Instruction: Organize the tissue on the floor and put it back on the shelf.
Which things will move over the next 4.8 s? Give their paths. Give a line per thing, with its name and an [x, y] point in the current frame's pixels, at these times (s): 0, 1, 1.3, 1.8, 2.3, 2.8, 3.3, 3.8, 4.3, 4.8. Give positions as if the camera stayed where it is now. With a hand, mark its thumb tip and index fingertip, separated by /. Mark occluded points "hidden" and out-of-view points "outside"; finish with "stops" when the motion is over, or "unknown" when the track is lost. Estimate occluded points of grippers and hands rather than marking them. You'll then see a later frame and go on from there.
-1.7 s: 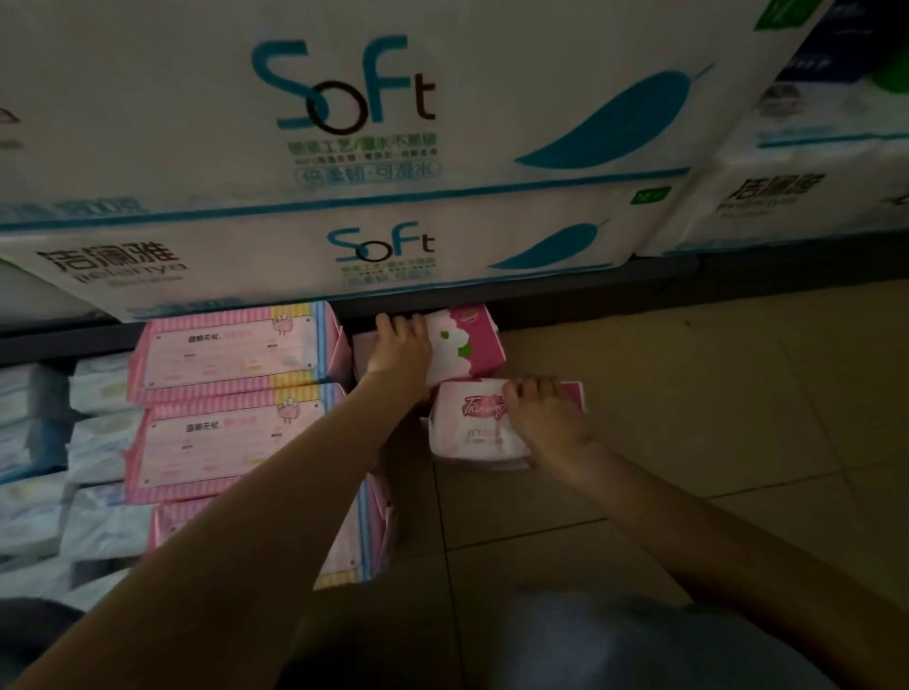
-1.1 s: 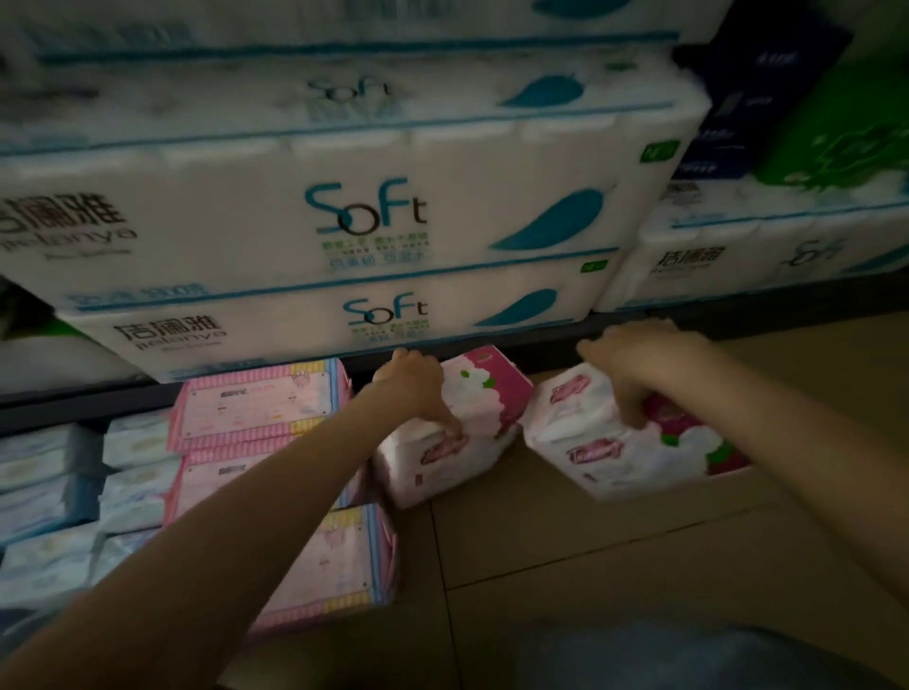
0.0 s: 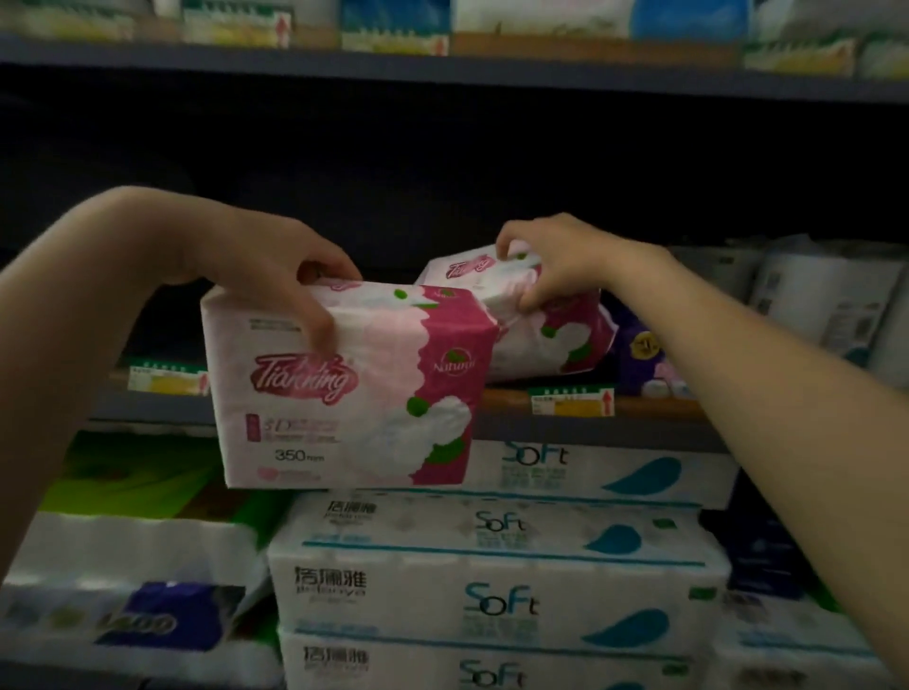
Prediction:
white and magenta Tianning pack: [348, 387] [355, 294] [360, 302] [354, 280] [514, 206] [514, 218] [517, 207] [524, 215] [516, 219] [508, 215]
white and magenta Tianning pack: [523, 316] [525, 310] [523, 333] [515, 337] [515, 337] [515, 337] [515, 337] [515, 337] [515, 337] [508, 336]
left hand: [337, 353]/[368, 296] [351, 285]/[362, 209] [350, 276]/[362, 208] [339, 251]/[352, 181] [438, 238]/[431, 178] [460, 242]/[473, 233] [458, 236]/[470, 233] [490, 245]/[487, 247] [480, 243]/[480, 258] [480, 319]/[473, 269]
right hand: [516, 310]/[497, 255] [522, 287]/[510, 244] [539, 319]/[525, 284] [404, 295]/[442, 160] [535, 214]/[610, 122] [539, 248]/[580, 190] [555, 244]/[545, 245] [554, 252]/[553, 258] [542, 245]/[543, 246] [547, 346]/[531, 271]

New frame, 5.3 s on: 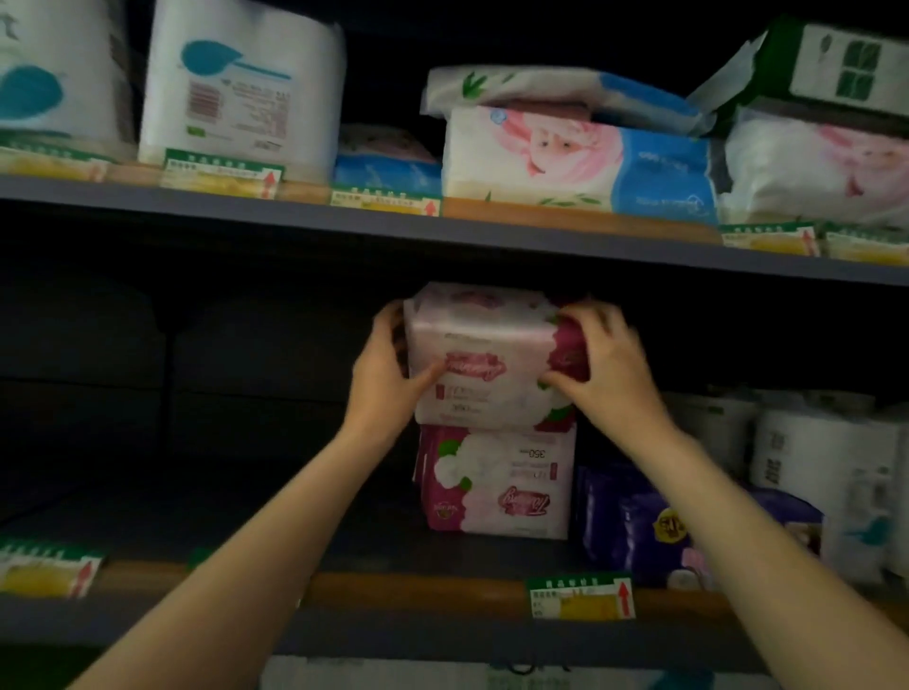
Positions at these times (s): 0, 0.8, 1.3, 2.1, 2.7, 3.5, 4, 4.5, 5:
pink handbag-print pack: hidden hidden outside outside outside outside outside [132, 461] [317, 480]
left hand: [444, 363]/[404, 299] [395, 489]/[417, 448] outside outside outside outside outside [99, 462]/[162, 356] [257, 457]/[304, 417]
right hand: [542, 376]/[558, 309] [527, 480]/[506, 429] outside outside outside outside outside [176, 498]/[177, 384] [358, 468]/[365, 425]

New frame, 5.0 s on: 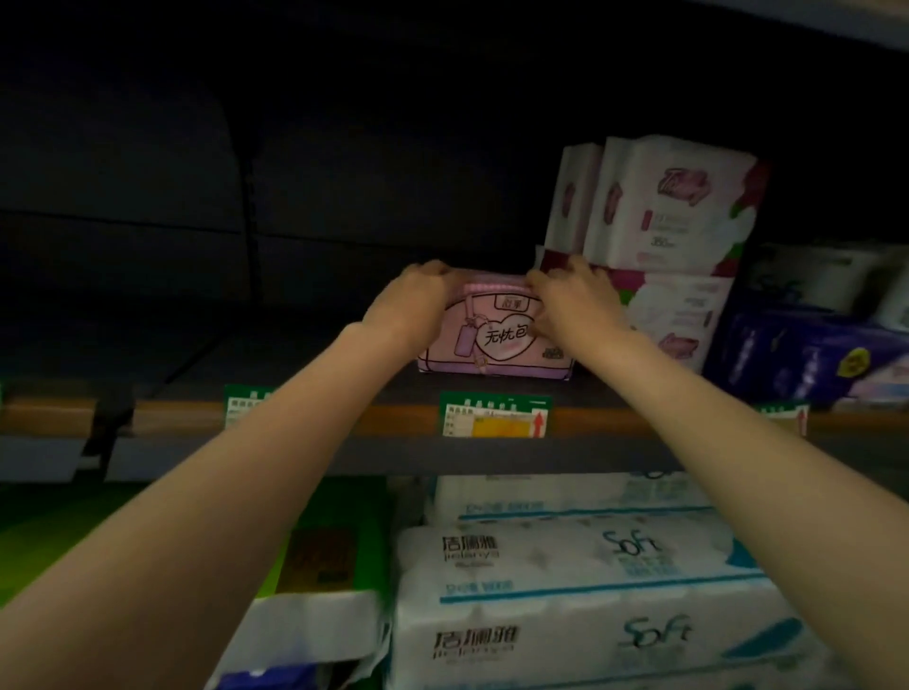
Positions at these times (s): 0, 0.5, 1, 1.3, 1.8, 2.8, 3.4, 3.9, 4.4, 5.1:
pink handbag-print pack: [497, 327] [474, 298] [494, 353] hidden hidden hidden hidden hidden hidden hidden
pink handbag-print pack: outside outside outside outside outside [486, 317] [483, 312] [501, 321] stops
left hand: [433, 304]/[473, 263] [429, 315]/[432, 282] [496, 620]/[515, 597] outside outside [409, 333]/[430, 279] [443, 309]/[459, 268] [456, 337]/[467, 305] outside outside/[491, 605]
right hand: [530, 316]/[528, 272] [514, 314]/[491, 287] [603, 602]/[584, 568] outside outside [542, 317]/[520, 270] [539, 314]/[508, 289] [571, 365]/[535, 328] outside outside/[541, 573]

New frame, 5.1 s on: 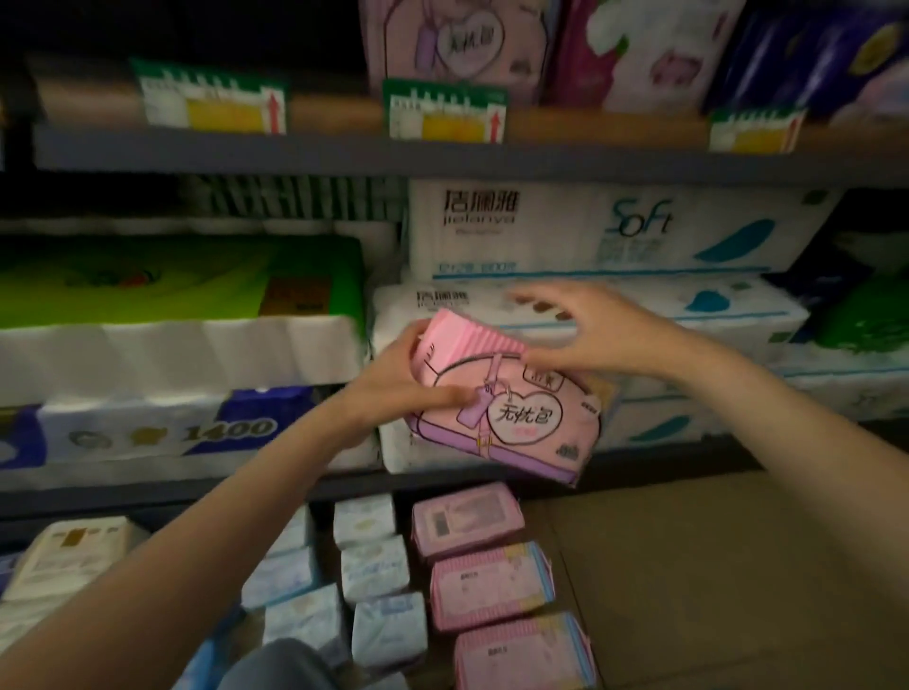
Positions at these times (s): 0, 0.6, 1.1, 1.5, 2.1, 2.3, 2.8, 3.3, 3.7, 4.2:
pink handbag-print pack: [508, 401] outside outside outside stops
pink handbag-print pack: [491, 585] [491, 585] [491, 585] [491, 585] [491, 585] [491, 585] [481, 577] [562, 549] [594, 491] [689, 61]
pink handbag-print pack: [523, 656] [523, 656] [523, 656] [523, 656] [523, 656] [523, 656] [523, 656] [543, 622] [525, 571] [398, 267]
left hand: [478, 401]/[451, 322] outside outside outside [455, 30]/[470, 3] [448, 410]/[461, 399] [477, 648]/[486, 607] outside/[507, 612] [503, 570]/[504, 537] [360, 230]/[431, 200]
right hand: [510, 362]/[494, 284] [515, 71]/outside outside outside [560, 124]/[536, 79] [547, 421]/[522, 403] [513, 597]/[481, 563] [575, 563]/[550, 520] [594, 491]/[573, 450] [714, 30]/[628, 43]

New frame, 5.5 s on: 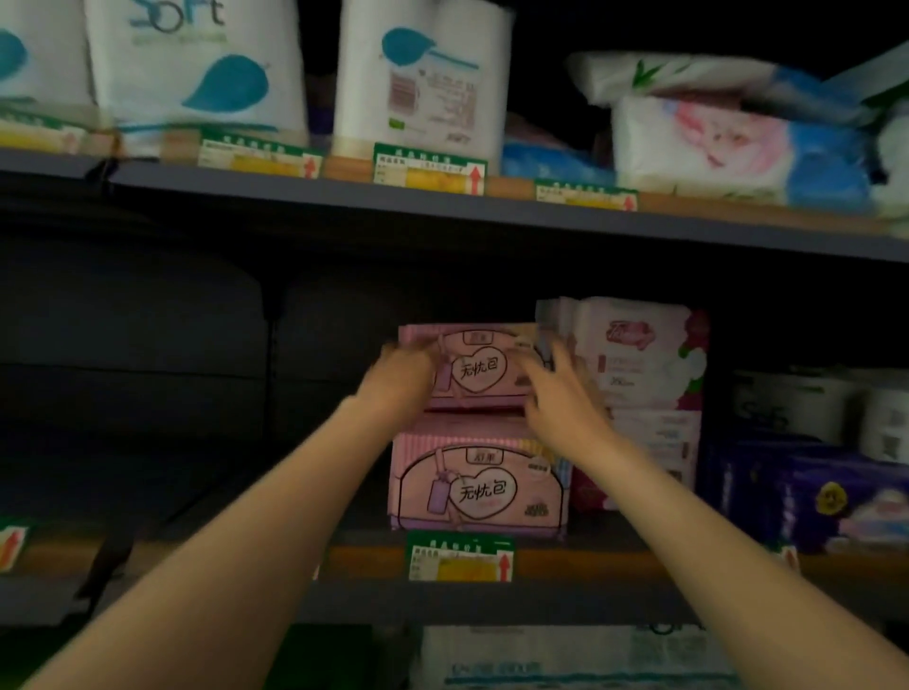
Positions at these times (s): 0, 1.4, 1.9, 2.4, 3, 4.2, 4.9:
pink handbag-print pack: [472, 366] hidden hidden hidden [471, 338] stops
pink handbag-print pack: outside outside outside outside [439, 480] hidden hidden
left hand: [430, 386]/[445, 360] outside outside outside [388, 499]/[354, 417] outside outside
right hand: [534, 391]/[506, 338] outside outside outside [464, 564]/[474, 467] outside outside

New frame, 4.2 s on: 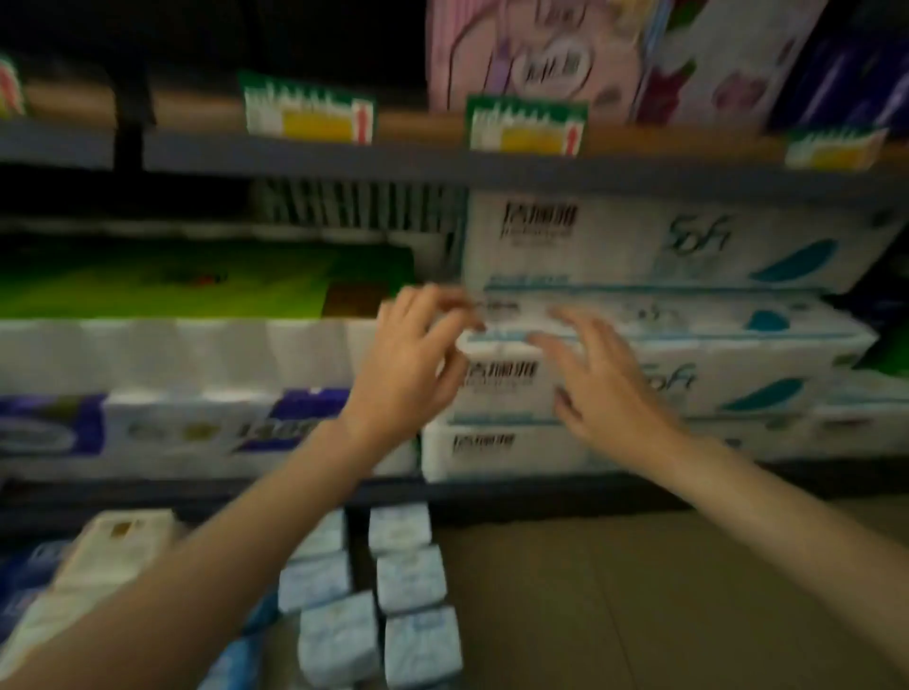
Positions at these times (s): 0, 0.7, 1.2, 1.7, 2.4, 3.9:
small white Pure Cotton pack: [399, 526] [399, 526] [399, 532] [531, 520] outside [398, 50]
small white Pure Cotton pack: [411, 578] [411, 578] [406, 582] [438, 531] outside [302, 15]
left hand: [455, 341]/[469, 319] [399, 595]/[415, 556] [381, 608]/[399, 559] [429, 512]/[432, 477] outside [298, 1]/outside
right hand: [556, 399]/[533, 334] [437, 545]/[399, 520] [413, 542]/[394, 525] [506, 496]/[504, 470] outside [287, 26]/outside

